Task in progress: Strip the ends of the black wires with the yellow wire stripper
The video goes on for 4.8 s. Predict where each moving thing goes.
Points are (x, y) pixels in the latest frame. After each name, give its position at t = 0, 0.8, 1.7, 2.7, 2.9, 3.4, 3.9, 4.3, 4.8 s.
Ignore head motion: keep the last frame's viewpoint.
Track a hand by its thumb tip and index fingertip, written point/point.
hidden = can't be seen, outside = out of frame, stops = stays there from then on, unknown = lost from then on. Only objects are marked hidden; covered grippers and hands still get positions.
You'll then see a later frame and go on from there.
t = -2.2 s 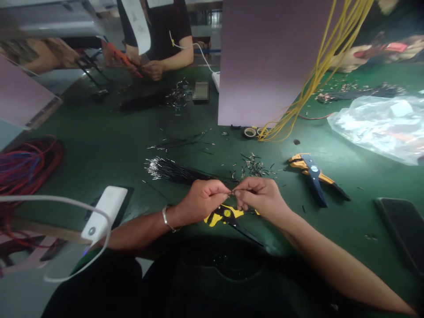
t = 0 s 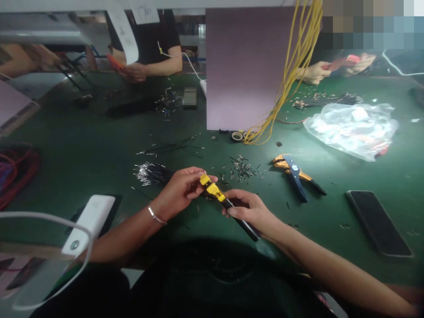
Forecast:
yellow and black wire stripper: (223, 199) (228, 204) (226, 193) (229, 193) (231, 194) (233, 195) (232, 200) (232, 204) (235, 204)
thin black wire: (199, 179) (194, 189) (199, 190) (197, 190) (195, 188) (195, 189) (192, 191) stops
left hand: (208, 174)/(206, 175) (208, 174)/(206, 177) (209, 179)/(208, 184) (210, 181)/(208, 186) (209, 182)/(207, 186) (209, 185)/(210, 190) (207, 189)/(207, 192) (205, 194)/(208, 194) (208, 194)/(209, 196)
right hand: (224, 213)/(222, 203) (228, 223)/(214, 215) (222, 205)/(217, 199) (224, 212)/(217, 202) (226, 209)/(219, 202) (229, 215)/(221, 206) (226, 222)/(222, 215) (227, 225)/(225, 221) (227, 223)/(227, 220)

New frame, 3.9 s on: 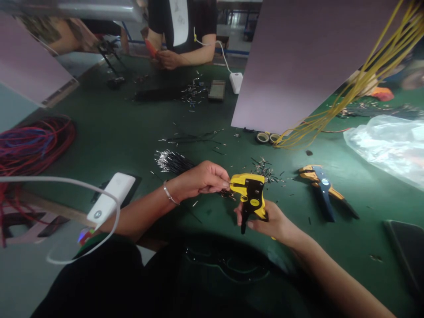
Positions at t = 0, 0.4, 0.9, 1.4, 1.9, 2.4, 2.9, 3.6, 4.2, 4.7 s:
yellow and black wire stripper: (252, 202) (252, 206) (255, 207) (258, 204) (265, 199) (265, 198) (259, 202) (248, 207) (262, 194) (252, 203)
thin black wire: (213, 185) (212, 188) (214, 188) (219, 186) (222, 180) (225, 177) (219, 163) (225, 168) (218, 165) (218, 162)
left hand: (230, 186)/(229, 189) (227, 191)/(229, 191) (230, 192)/(230, 194) (235, 187)/(234, 191) (227, 180)/(235, 176) (228, 177)/(237, 172) (229, 168)/(235, 172) (232, 172)/(236, 178) (224, 168)/(230, 173) (226, 164)/(229, 168)
right hand: (244, 223)/(240, 216) (245, 226)/(242, 222) (245, 224)/(244, 221) (246, 218)/(246, 216) (254, 216)/(252, 213) (256, 216)/(254, 213) (247, 219)/(244, 215) (243, 215)/(244, 219) (250, 202)/(251, 200) (243, 218)/(239, 213)

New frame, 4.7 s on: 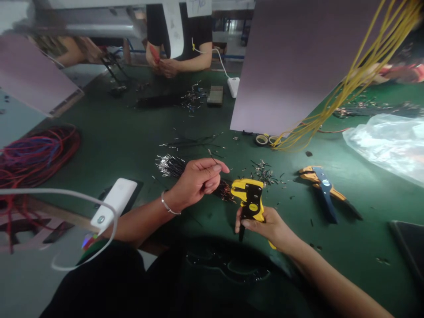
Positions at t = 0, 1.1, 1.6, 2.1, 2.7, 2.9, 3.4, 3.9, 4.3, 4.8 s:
thin black wire: (217, 166) (219, 166) (222, 168) (223, 169) (223, 169) (224, 172) (236, 196) (235, 192) (225, 178) (234, 193)
left hand: (224, 168)/(227, 172) (226, 169)/(229, 171) (228, 170)/(232, 173) (228, 171)/(232, 174) (229, 172)/(233, 175) (231, 174)/(234, 179) (235, 195)/(242, 198) (235, 191)/(242, 196) (227, 176)/(233, 181) (234, 193)/(240, 196)
right hand: (243, 221)/(239, 216) (239, 226)/(236, 221) (239, 223)/(237, 220) (239, 222)/(239, 220) (239, 219)/(241, 218) (238, 219)/(240, 217) (240, 225)/(241, 226) (239, 220)/(241, 220) (241, 220)/(242, 223) (240, 220)/(243, 225)

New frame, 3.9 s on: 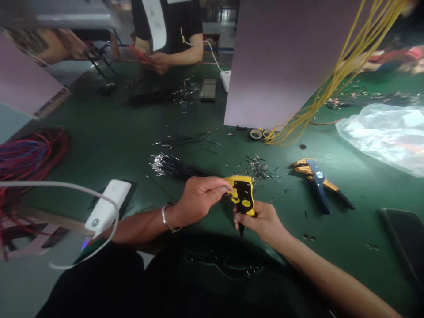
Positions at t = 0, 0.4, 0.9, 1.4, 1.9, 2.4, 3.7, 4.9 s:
yellow and black wire stripper: (244, 202) (244, 204) (244, 202) (247, 201) (243, 203) (246, 202) (248, 202) (266, 187)
thin black wire: (228, 189) (218, 175) (228, 191) (230, 188) (217, 177) (234, 200) (215, 170) (208, 164)
left hand: (228, 189)/(236, 193) (220, 174)/(226, 178) (227, 190)/(233, 193) (228, 189)/(234, 192) (220, 176)/(225, 180) (234, 201)/(241, 206) (220, 171)/(223, 176) (215, 167)/(218, 172)
right hand: (234, 217)/(236, 217) (236, 216)/(237, 219) (236, 216)/(238, 221) (235, 215)/(236, 215) (235, 216)/(237, 219) (234, 215)/(238, 220) (239, 218)/(238, 215) (254, 200)/(252, 196)

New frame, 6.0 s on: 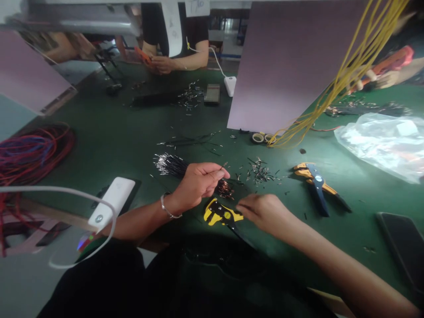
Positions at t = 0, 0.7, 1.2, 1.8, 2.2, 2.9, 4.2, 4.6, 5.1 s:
thin black wire: (221, 170) (228, 186) (229, 187) (225, 176) (225, 173) (233, 191) (235, 193) (234, 191) (234, 172)
left hand: (226, 172)/(229, 178) (233, 181)/(235, 188) (233, 182)/(235, 190) (230, 176)/(231, 183) (231, 177)/(232, 180) (236, 195)/(234, 196) (237, 196)/(235, 196) (238, 194)/(234, 196) (233, 179)/(234, 180)
right hand: (238, 205)/(239, 210) (234, 198)/(229, 198) (233, 200)/(230, 202) (237, 202)/(234, 202) (243, 196)/(240, 198) stops

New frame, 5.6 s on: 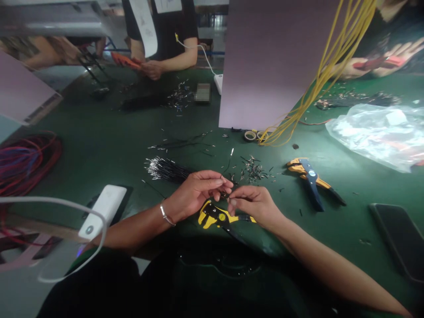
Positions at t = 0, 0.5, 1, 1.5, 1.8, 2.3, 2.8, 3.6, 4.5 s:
thin black wire: (224, 178) (230, 194) (234, 197) (231, 194) (232, 196) (225, 183) (233, 192) (240, 198) (235, 193)
left hand: (225, 183)/(227, 182) (228, 194)/(231, 193) (231, 203)/(232, 201) (229, 202)/(231, 198) (228, 202)/(230, 200) (223, 197)/(224, 194) (236, 201)/(236, 205) (233, 211)/(235, 210) (227, 207)/(230, 210)
right hand: (229, 204)/(229, 204) (233, 204)/(232, 211) (236, 206)/(237, 219) (236, 204)/(236, 216) (236, 203)/(237, 215) (259, 179)/(255, 184) (231, 194)/(229, 193) (250, 174)/(249, 178) (244, 186)/(240, 192)

